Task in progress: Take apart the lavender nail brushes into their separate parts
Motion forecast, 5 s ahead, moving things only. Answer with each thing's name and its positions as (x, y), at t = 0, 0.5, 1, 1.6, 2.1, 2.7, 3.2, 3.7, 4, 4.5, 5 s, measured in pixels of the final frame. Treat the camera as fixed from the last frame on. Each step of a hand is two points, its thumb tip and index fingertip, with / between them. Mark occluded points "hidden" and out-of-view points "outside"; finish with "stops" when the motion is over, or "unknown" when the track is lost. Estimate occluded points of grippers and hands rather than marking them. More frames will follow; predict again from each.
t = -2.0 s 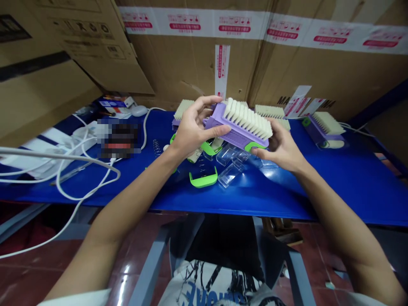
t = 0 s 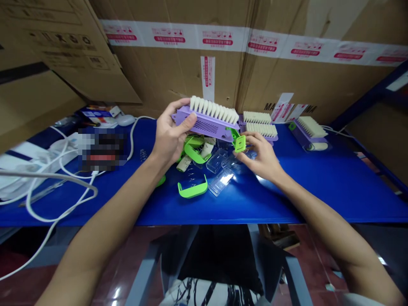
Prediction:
lavender nail brush: (207, 119) (221, 121) (286, 103) (285, 125) stops
green end cap: (238, 140) (231, 150) (231, 150) (231, 150) (231, 150) (231, 151) (231, 132) (228, 125) (229, 133) (243, 143) (249, 135)
green plate with metal spring: (235, 136) (231, 149) (231, 149) (231, 149) (231, 149) (248, 131) (267, 122) (254, 139) (247, 151) (250, 145) (248, 148)
left hand: (197, 115)/(190, 102) (206, 123)/(196, 103) (225, 142)/(218, 109) (212, 133)/(214, 121) (223, 143)/(228, 143) (221, 137)/(223, 140) (220, 120)/(232, 120) (243, 142)/(234, 114) (231, 144)/(235, 128) (240, 160)/(255, 143) (239, 152)/(255, 149)
right hand: (229, 155)/(235, 146) (268, 139)/(264, 149) (276, 127)/(301, 87) (278, 129)/(292, 120) (283, 120)/(294, 106) (255, 140)/(249, 129) (267, 136)/(259, 121) (257, 141)/(255, 136) (252, 152)/(249, 148) (251, 144)/(252, 144) (245, 150)/(243, 139)

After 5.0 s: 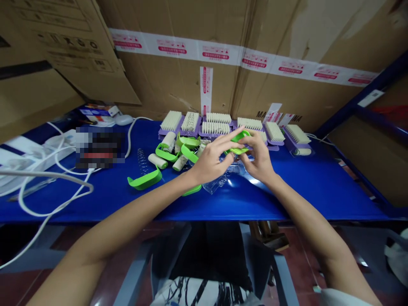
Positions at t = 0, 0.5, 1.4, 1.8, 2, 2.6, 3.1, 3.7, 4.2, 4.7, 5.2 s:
green end cap: (240, 139) (225, 137) (218, 135) (224, 137) (229, 142) (241, 145) (236, 143) (213, 136) (221, 138) (216, 136) (221, 134)
green plate with metal spring: (239, 150) (234, 169) (248, 179) (247, 143) (239, 149) (238, 146) (235, 145) (218, 136) (221, 140) (214, 136) (220, 136)
left hand: (231, 153)/(245, 151) (225, 142)/(231, 143) (214, 141)/(225, 135) (220, 144)/(230, 135) (225, 153)/(239, 143) (235, 150)/(246, 140) (233, 137)/(237, 139) (220, 128)/(219, 133) (221, 134)/(220, 132) unknown
right hand: (236, 152)/(235, 143) (234, 147)/(234, 140) (251, 190)/(244, 186) (255, 150)/(246, 140) (242, 150)/(243, 140) (241, 151)/(242, 143) (238, 142)/(237, 139) (223, 128)/(221, 133) (224, 132)/(222, 136) (219, 127)/(217, 134) (222, 123)/(221, 129)

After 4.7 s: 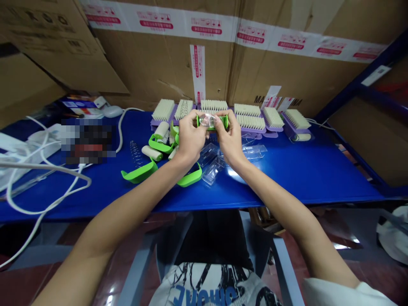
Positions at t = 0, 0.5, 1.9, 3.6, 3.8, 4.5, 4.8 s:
lavender nail brush: (296, 123) (296, 123) (296, 123) (292, 119) (288, 119) (289, 120) (280, 120)
green end cap: (212, 122) (218, 120) (224, 115) (223, 145) stops
green plate with metal spring: (210, 122) (216, 122) (224, 117) (223, 144) stops
right hand: (214, 111)/(213, 120) (218, 107)/(217, 115) (219, 124)/(224, 113) (283, 131)/(298, 116) (285, 124)/(292, 117) (283, 126)/(297, 119) unknown

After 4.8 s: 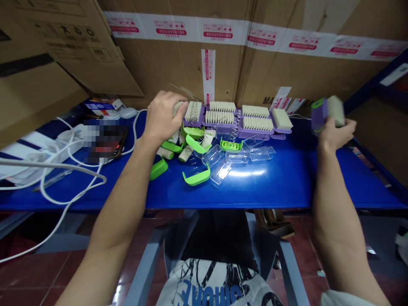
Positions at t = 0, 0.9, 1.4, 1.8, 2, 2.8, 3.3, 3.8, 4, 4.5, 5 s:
lavender nail brush: (289, 121) (229, 123) (216, 111) (216, 117) (223, 123) (219, 105) (212, 121) (223, 131) (225, 135) (226, 142) (225, 131)
clear plastic cover: hidden (267, 128) (260, 139) stops
cream roller: hidden (259, 127) (244, 113) (246, 119) (252, 129) (252, 77) (220, 99) (228, 108) (230, 113) (233, 118) (237, 110)
green end cap: hidden (203, 134) (192, 126) (196, 132) (201, 139) (193, 126) hidden hidden hidden hidden hidden
left hand: (189, 104)/(190, 103) (218, 131)/(217, 105) (216, 126)/(203, 99) (219, 131)/(207, 111) (223, 138)/(216, 116) (225, 129)/(210, 86) (230, 149)/(206, 102) (231, 156)/(210, 109) (231, 154)/(214, 113) (231, 160)/(217, 117) (209, 122)/(223, 103)

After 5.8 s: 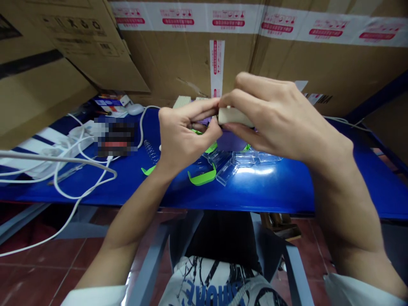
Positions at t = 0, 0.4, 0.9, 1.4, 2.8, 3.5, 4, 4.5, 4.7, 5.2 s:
lavender nail brush: (231, 136) (233, 131) (220, 94) (197, 66) (186, 78) (270, 99) (322, 63) (275, 83) (252, 113) (232, 117)
cream roller: (235, 116) (239, 106) (322, 16) (248, 124) (249, 134) stops
green end cap: hidden hidden (252, 108) (235, 59) (215, 64) (308, 86) (309, 90) (310, 94) (283, 118) (250, 145)
flat green plate: hidden hidden (213, 85) hidden (148, 78) (189, 92) (196, 106) (225, 137) (227, 141) (227, 141)
green bracket with spring: hidden hidden hidden (220, 101) (224, 126) (222, 129) stops
left hand: (220, 117)/(227, 100) (233, 134)/(225, 78) (211, 117)/(189, 58) (180, 95)/(165, 66) (152, 74)/(173, 68) (200, 93)/(200, 98) (216, 110)/(198, 104) (221, 140)/(232, 124) (226, 133)/(216, 94) (215, 116)/(207, 89)
right hand: (216, 128)/(218, 125) (224, 114)/(217, 107) outside/(282, 8) (250, 119)/(245, 118) (213, 108)/(220, 115) (282, 111)/(291, 76) (333, 90)/(346, 52) (300, 97)/(302, 66) (270, 118)/(269, 89) (242, 153)/(250, 102)

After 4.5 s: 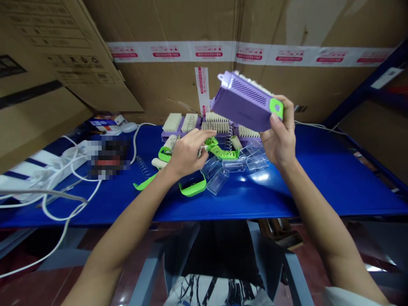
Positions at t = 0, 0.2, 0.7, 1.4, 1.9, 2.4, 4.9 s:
lavender nail brush: (247, 101) (232, 127) (214, 132) (211, 131) (209, 128) (187, 113) hidden
green end cap: (276, 109) (259, 129) (234, 154) (238, 156) (239, 153) (248, 134) (244, 146)
left hand: (209, 151)/(218, 136) (210, 145)/(200, 112) (195, 132)/(190, 109) (206, 146)/(190, 107) (197, 136)/(187, 104) (170, 113)/(174, 114) (163, 117)/(158, 128)
right hand: (268, 112)/(268, 87) (247, 130)/(245, 106) (225, 162)/(230, 118) (226, 165)/(234, 129) (231, 159)/(237, 128) (241, 141)/(243, 123) (284, 117)/(281, 115)

